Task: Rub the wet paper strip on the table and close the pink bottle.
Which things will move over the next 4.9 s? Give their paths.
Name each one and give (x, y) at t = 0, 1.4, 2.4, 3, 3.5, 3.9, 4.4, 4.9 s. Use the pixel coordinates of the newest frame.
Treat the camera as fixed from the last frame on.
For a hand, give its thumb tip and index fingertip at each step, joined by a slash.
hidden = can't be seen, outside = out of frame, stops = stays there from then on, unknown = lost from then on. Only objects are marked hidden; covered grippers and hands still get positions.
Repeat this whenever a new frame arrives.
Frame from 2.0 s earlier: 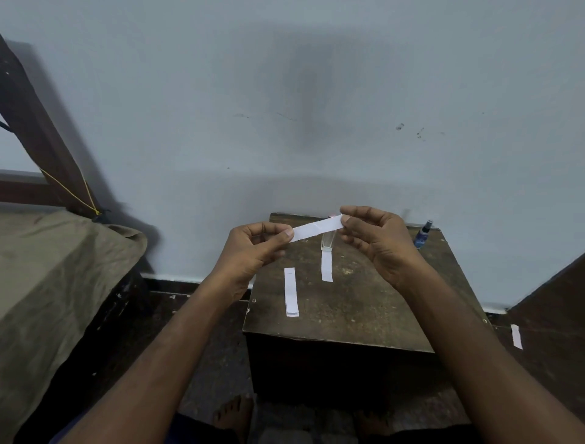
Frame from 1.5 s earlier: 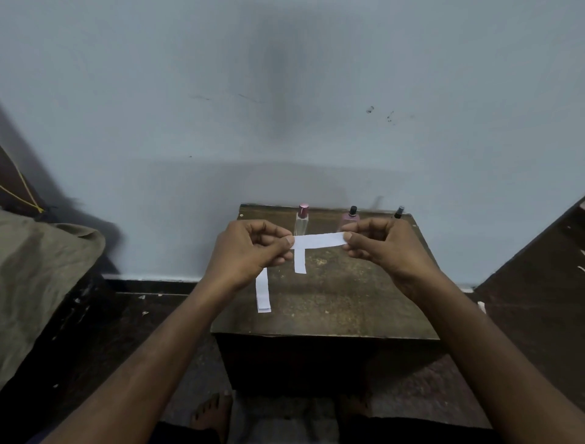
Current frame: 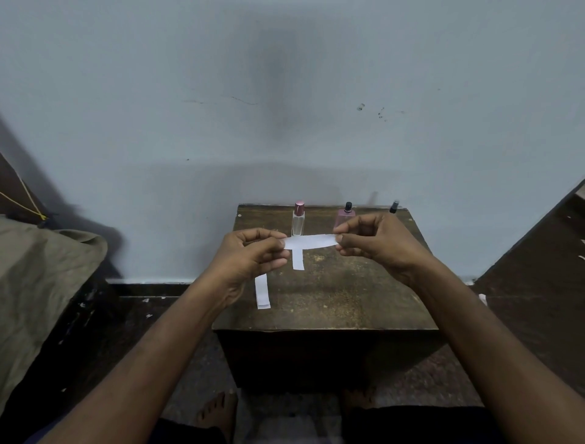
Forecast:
white paper strip: (311, 242) (312, 238) (299, 246) (363, 249) (324, 227) (343, 238) (299, 239) (345, 223)
left hand: (282, 246)/(285, 243) (283, 241)/(284, 234) (291, 261)/(287, 254) (327, 256)/(322, 258) (299, 245)/(296, 243) (314, 250)/(311, 248) (293, 248)/(288, 248) (310, 249)/(308, 239)
right hand: (340, 243)/(339, 236) (341, 243)/(339, 235) (343, 281)/(337, 267) (311, 292)/(334, 261) (333, 311)/(342, 258) (334, 313)/(343, 262) (334, 312)/(343, 262) (328, 307)/(343, 262)

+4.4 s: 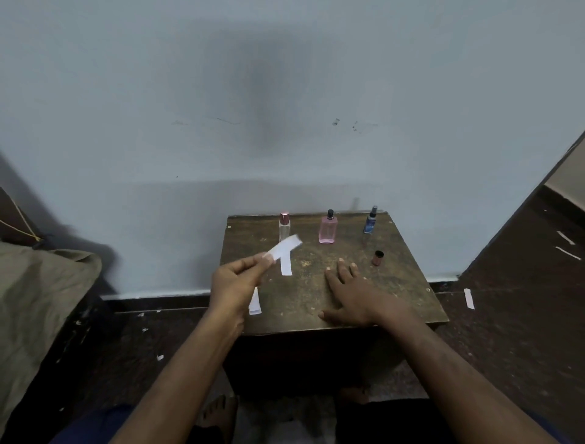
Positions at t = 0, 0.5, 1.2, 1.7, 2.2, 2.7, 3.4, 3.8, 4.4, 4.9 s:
white paper strip: (283, 247) (321, 232) (321, 243) (297, 251) (304, 240) (296, 254) (316, 266) (320, 273) (336, 252) (326, 236)
left hand: (279, 256)/(274, 256) (291, 256)/(288, 248) (293, 258)/(294, 253) (288, 263)/(282, 265) (292, 253)/(295, 251) (287, 259)/(286, 258) (308, 272)/(305, 274) (310, 276)/(309, 277) (325, 261)/(322, 260) (318, 256)/(317, 253)
right hand: (321, 314)/(329, 266) (315, 309)/(328, 266) (310, 308)/(328, 266) (309, 306)/(328, 265) (310, 307)/(328, 265) (307, 303)/(328, 263) (306, 296)/(330, 261) stops

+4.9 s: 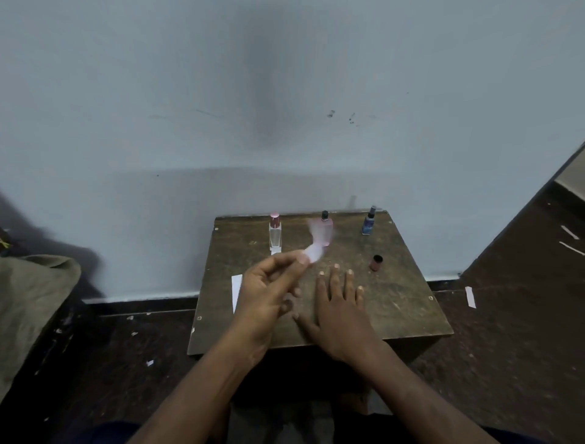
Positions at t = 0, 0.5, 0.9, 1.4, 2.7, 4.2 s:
white paper strip: (317, 245) (304, 258) (310, 253) (375, 248) (301, 269) (317, 287)
left hand: (308, 269)/(307, 265) (300, 267)/(297, 266) (308, 261)/(308, 260) (345, 267)/(344, 258) (303, 278)/(302, 277) (301, 286)/(296, 284)

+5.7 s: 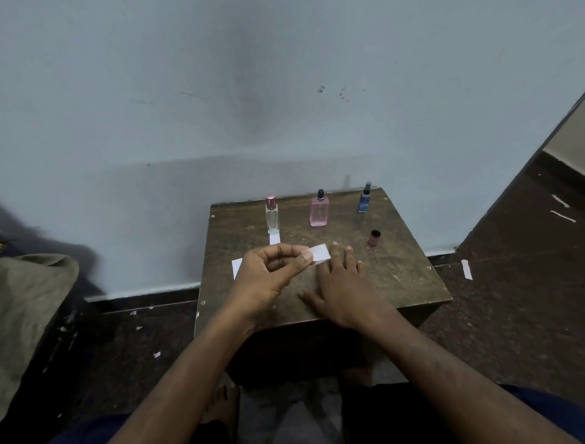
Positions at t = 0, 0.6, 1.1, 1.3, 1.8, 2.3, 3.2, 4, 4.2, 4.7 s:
white paper strip: (319, 253) (308, 238) (322, 240) (324, 243) (329, 255) (331, 270) stops
metallic pink bottle cap: (374, 238) (374, 238) (374, 238) (374, 238) (374, 238) (374, 238) (376, 233) (353, 232) (331, 210) (320, 183)
left hand: (306, 258)/(305, 255) (295, 244)/(295, 241) (293, 251)/(291, 250) (297, 252)/(295, 251) (304, 256)/(301, 257) (318, 255)/(316, 254) (332, 247)/(334, 239) (308, 252)/(309, 246) (301, 253)/(300, 246) (312, 249)/(312, 238)
right hand: (300, 288)/(322, 251) (296, 291)/(282, 248) (318, 266)/(320, 207) (327, 268)/(317, 219) (339, 268)/(334, 244) (345, 285)/(343, 274) (367, 241)/(361, 220) (350, 236)/(344, 220) (331, 217)/(327, 204) (320, 189)/(321, 177)

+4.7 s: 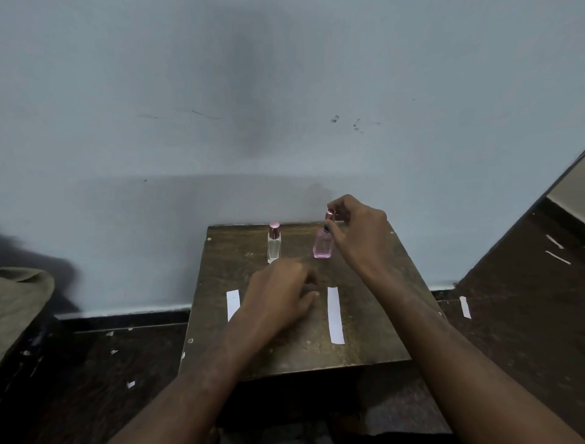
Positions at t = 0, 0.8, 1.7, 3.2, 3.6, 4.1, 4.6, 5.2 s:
white paper strip: (335, 315) (335, 315) (338, 309) (328, 274) stops
pink perfume bottle: (324, 243) (323, 243) (344, 237) (351, 232) (347, 233) (328, 242) (325, 245) (323, 245)
metallic pink bottle cap: (330, 216) (328, 225) (354, 220) (361, 214) (356, 215) (333, 224) (328, 229) (327, 228)
left hand: (317, 287)/(316, 274) (322, 301)/(323, 281) (335, 298)/(332, 272) (326, 270)/(323, 245) (325, 277)/(316, 254) (322, 283)/(313, 257) (320, 282)/(311, 262) (234, 298)/(231, 279)
right hand: (328, 222)/(331, 209) (313, 237)/(333, 211) (341, 230)/(358, 205) (351, 223)/(365, 203) (346, 224)/(361, 204) (324, 236)/(337, 213) (316, 248)/(335, 218) (278, 286)/(284, 262)

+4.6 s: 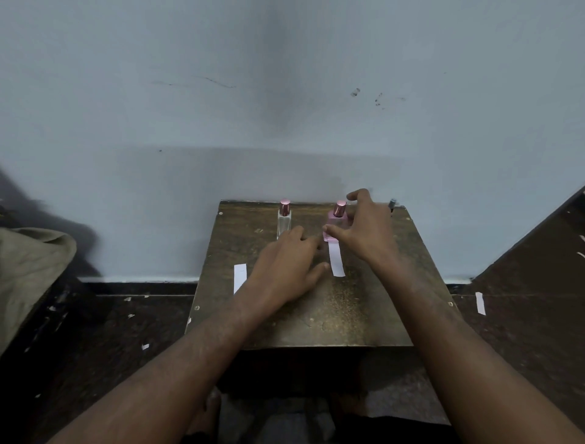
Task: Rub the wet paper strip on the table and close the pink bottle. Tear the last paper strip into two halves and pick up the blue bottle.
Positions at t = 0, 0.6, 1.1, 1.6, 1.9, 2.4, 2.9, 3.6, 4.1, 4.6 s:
stack of white paper strips: (239, 278) (239, 278) (245, 298) (235, 287) (237, 271) (244, 274) (245, 278) (256, 286) (255, 280) (254, 269)
left hand: (328, 261)/(321, 241) (241, 271)/(240, 252) (237, 275)/(236, 263) (223, 285)/(220, 271) (216, 247)/(221, 231) (240, 251)/(231, 234) (246, 257)/(239, 233) (261, 268)/(255, 240) (256, 257)/(244, 239) (257, 244)/(244, 227)
right hand: (327, 227)/(349, 198) (284, 261)/(291, 237) (258, 294)/(264, 277) (236, 297)/(234, 291) (240, 279)/(238, 286) (241, 285)/(247, 284) (253, 281)/(251, 285) (261, 270)/(263, 271) (262, 259)/(268, 264) (266, 249)/(259, 247)

